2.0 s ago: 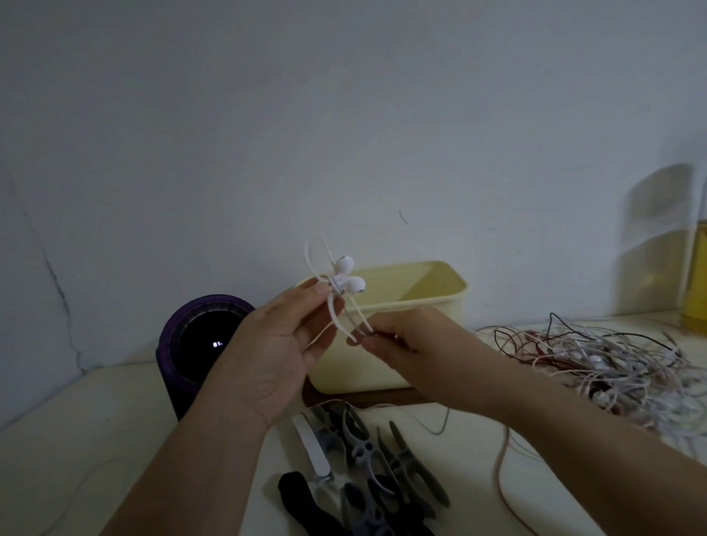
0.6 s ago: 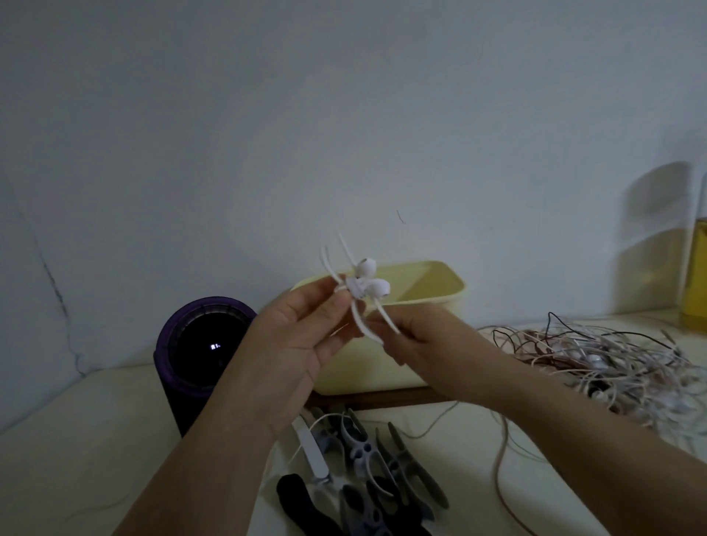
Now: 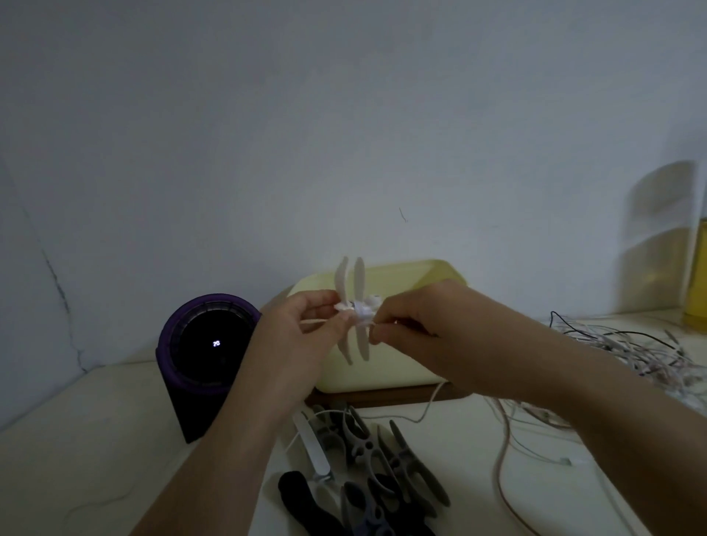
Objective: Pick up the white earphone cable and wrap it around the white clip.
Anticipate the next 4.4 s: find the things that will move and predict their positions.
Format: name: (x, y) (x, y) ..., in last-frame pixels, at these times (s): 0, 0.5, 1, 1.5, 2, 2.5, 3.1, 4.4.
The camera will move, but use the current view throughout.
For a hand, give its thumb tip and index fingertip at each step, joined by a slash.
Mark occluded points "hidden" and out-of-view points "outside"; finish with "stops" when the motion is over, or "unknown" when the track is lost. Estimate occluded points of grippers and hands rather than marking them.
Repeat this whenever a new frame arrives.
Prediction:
white plastic clip: (353, 312) (393, 323) (423, 337) (320, 285) (379, 332) (395, 343) (329, 297) (325, 290)
white wired earphones: (365, 313) (401, 324) (431, 340) (322, 274) (384, 327) (403, 343) (333, 288) (328, 283)
left hand: (353, 306)/(349, 293) (386, 334)/(393, 307) (418, 344)/(430, 314) (314, 286)/(329, 273) (368, 331)/(377, 321) (392, 343)/(410, 334) (324, 297)/(343, 290) (316, 290)/(331, 280)
right hand: (367, 322)/(366, 346) (397, 271)/(398, 280) (421, 287)/(429, 304) (354, 319)/(348, 335) (390, 284)/(402, 294) (395, 298)/(402, 327) (360, 319)/(360, 342) (360, 324)/(353, 345)

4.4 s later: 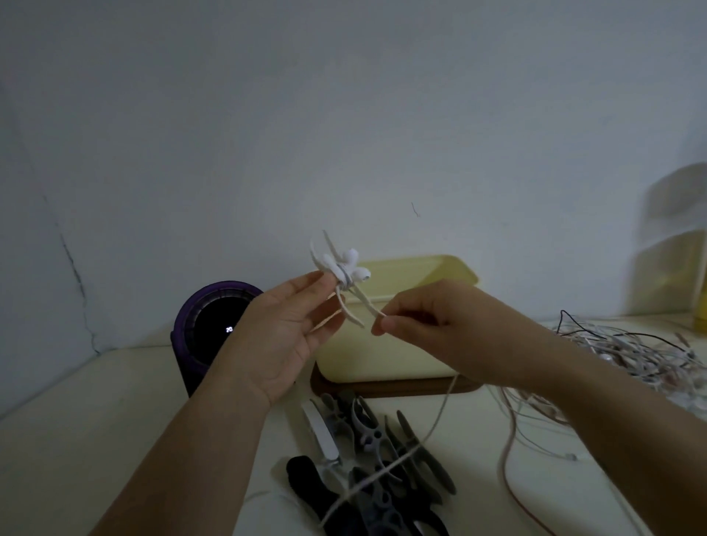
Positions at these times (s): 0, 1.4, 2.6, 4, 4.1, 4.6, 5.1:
white plastic clip: (340, 280) (412, 349) (350, 301) (405, 283) (379, 275) (360, 301) (412, 335)
white wired earphones: (345, 272) (421, 347) (357, 292) (411, 274) (381, 266) (370, 293) (421, 339)
left hand: (332, 278)/(347, 270) (400, 348)/(408, 327) (346, 295)/(348, 293) (398, 292)/(401, 282) (366, 282)/(384, 272) (359, 295)/(350, 293) (413, 347)/(410, 322)
right hand: (376, 313)/(367, 333) (433, 292)/(434, 303) (378, 307)/(380, 333) (389, 291)/(395, 329) (387, 295)/(378, 327) (387, 318)/(389, 342) (421, 277)/(429, 282)

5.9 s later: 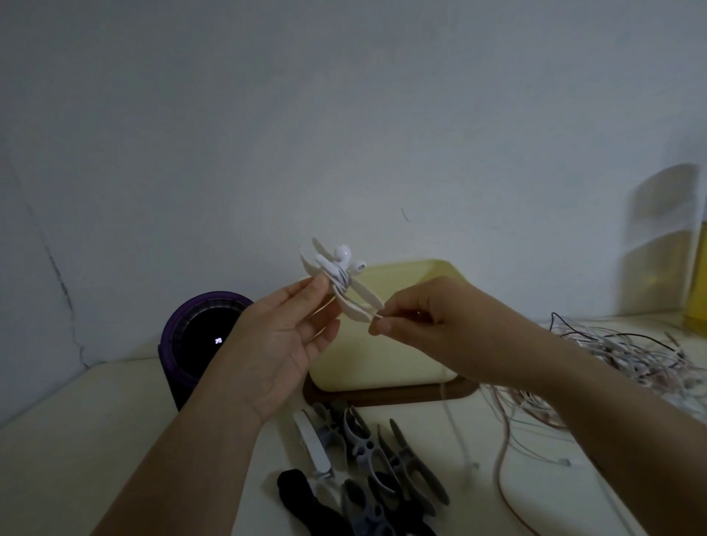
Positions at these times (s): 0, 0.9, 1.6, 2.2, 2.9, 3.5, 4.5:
white plastic clip: (339, 281) (407, 346) (343, 281) (388, 334) (340, 270) (377, 327) (382, 342)
white wired earphones: (339, 270) (415, 350) (344, 270) (394, 334) (338, 259) (384, 324) (391, 342)
left hand: (325, 284)/(339, 278) (399, 355)/(404, 330) (328, 287)/(343, 275) (385, 341)/(384, 325) (325, 275)/(345, 267) (377, 322)/(370, 317) (389, 337)/(389, 330)
right hand: (371, 318)/(366, 334) (426, 271)/(422, 282) (370, 319)/(358, 334) (405, 275)/(416, 289) (371, 296)/(361, 322) (390, 293)/(397, 308) (405, 293)/(412, 296)

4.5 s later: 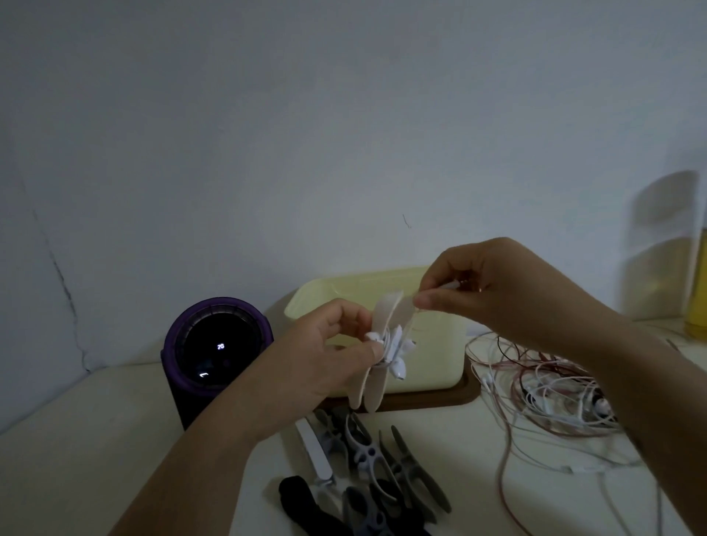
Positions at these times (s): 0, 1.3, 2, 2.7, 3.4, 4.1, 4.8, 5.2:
white plastic clip: (384, 349) (381, 343) (370, 325) (372, 321) (375, 327) (365, 314) stops
white wired earphones: (393, 349) (384, 349) (367, 326) (370, 324) (373, 333) (364, 324) (372, 328) (376, 311)
left hand: (391, 344)/(391, 337) (383, 329)/(387, 309) (358, 299)/(371, 303) (354, 288)/(373, 300) (363, 293)/(376, 306) (365, 279)/(371, 285) (372, 325)/(357, 249) (386, 318)/(346, 235)
right hand: (407, 301)/(414, 303) (387, 312)/(380, 317) (365, 350)/(358, 301) (383, 348)/(363, 305) (388, 346)/(367, 308) (378, 330)/(354, 299) (373, 310)/(364, 300) (378, 316)/(374, 308)

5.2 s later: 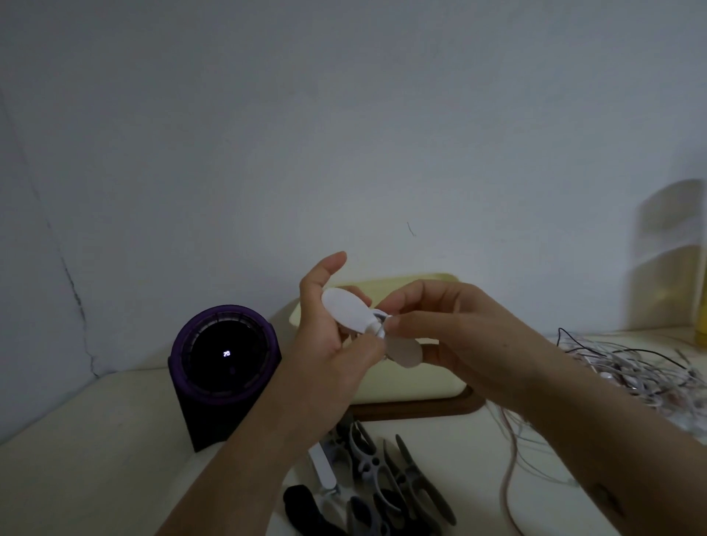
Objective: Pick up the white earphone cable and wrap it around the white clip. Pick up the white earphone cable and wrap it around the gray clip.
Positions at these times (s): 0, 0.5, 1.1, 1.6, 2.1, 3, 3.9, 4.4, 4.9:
white plastic clip: (372, 327) (375, 329) (352, 315) hidden hidden hidden hidden hidden hidden
white wired earphones: (380, 323) (378, 324) (357, 315) hidden hidden hidden hidden hidden hidden
white wired earphones: hidden hidden hidden hidden hidden (498, 291) (476, 142) (519, 247) (509, 216)
left hand: (390, 329)/(350, 247) (388, 334)/(358, 242) (363, 311)/(317, 245) (354, 348)/(347, 305) (455, 389)/(469, 363) (448, 278)/(466, 286) (386, 234)/(409, 239) (462, 176)/(492, 200) (459, 205)/(485, 221)
right hand: (382, 327)/(378, 320) (388, 332)/(379, 328) (366, 334)/(363, 308) (406, 276)/(405, 276) (555, 388)/(547, 390) (592, 348)/(570, 342) (505, 92)/(496, 118) (504, 215)/(503, 223) (547, 225)/(523, 246)

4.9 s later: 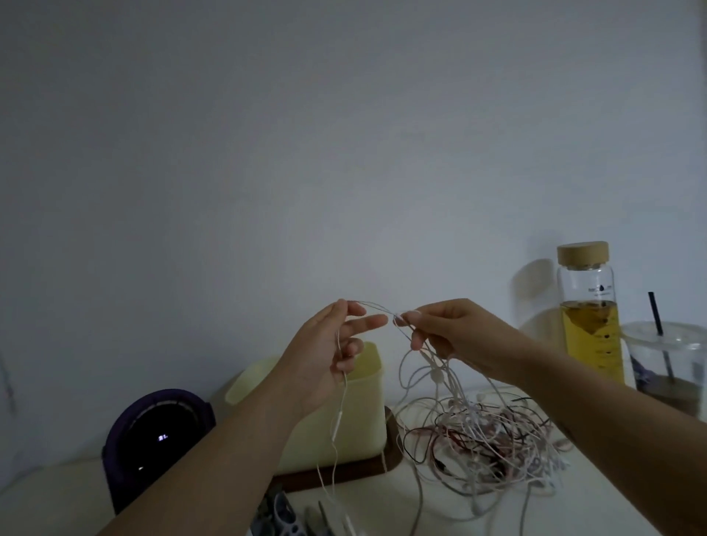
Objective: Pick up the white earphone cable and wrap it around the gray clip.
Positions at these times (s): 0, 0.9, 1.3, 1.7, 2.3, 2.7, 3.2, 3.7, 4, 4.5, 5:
white wired earphones: (380, 309) (396, 346) (366, 333) (351, 357) (380, 339) (347, 316) (308, 288) (304, 274) (308, 290) (312, 306) (152, 268)
left hand: (346, 302)/(361, 315) (373, 299)/(414, 323) (342, 303)/(336, 286) (302, 319)/(302, 299) (369, 325)/(347, 310) (336, 281)/(340, 264) (249, 253)/(222, 214) (242, 273)/(217, 234) (270, 275)/(252, 237) (260, 250)/(269, 230) (68, 206)/(86, 179)
right hand: (406, 315)/(393, 330) (405, 335)/(404, 345) (417, 376)/(424, 390) (466, 396)/(488, 402) (430, 334)/(426, 348) (430, 396)/(443, 384) (428, 374)/(433, 387) (448, 243)/(437, 277) (409, 184)/(397, 214) (323, 168)/(315, 198) (179, 245)/(188, 270)

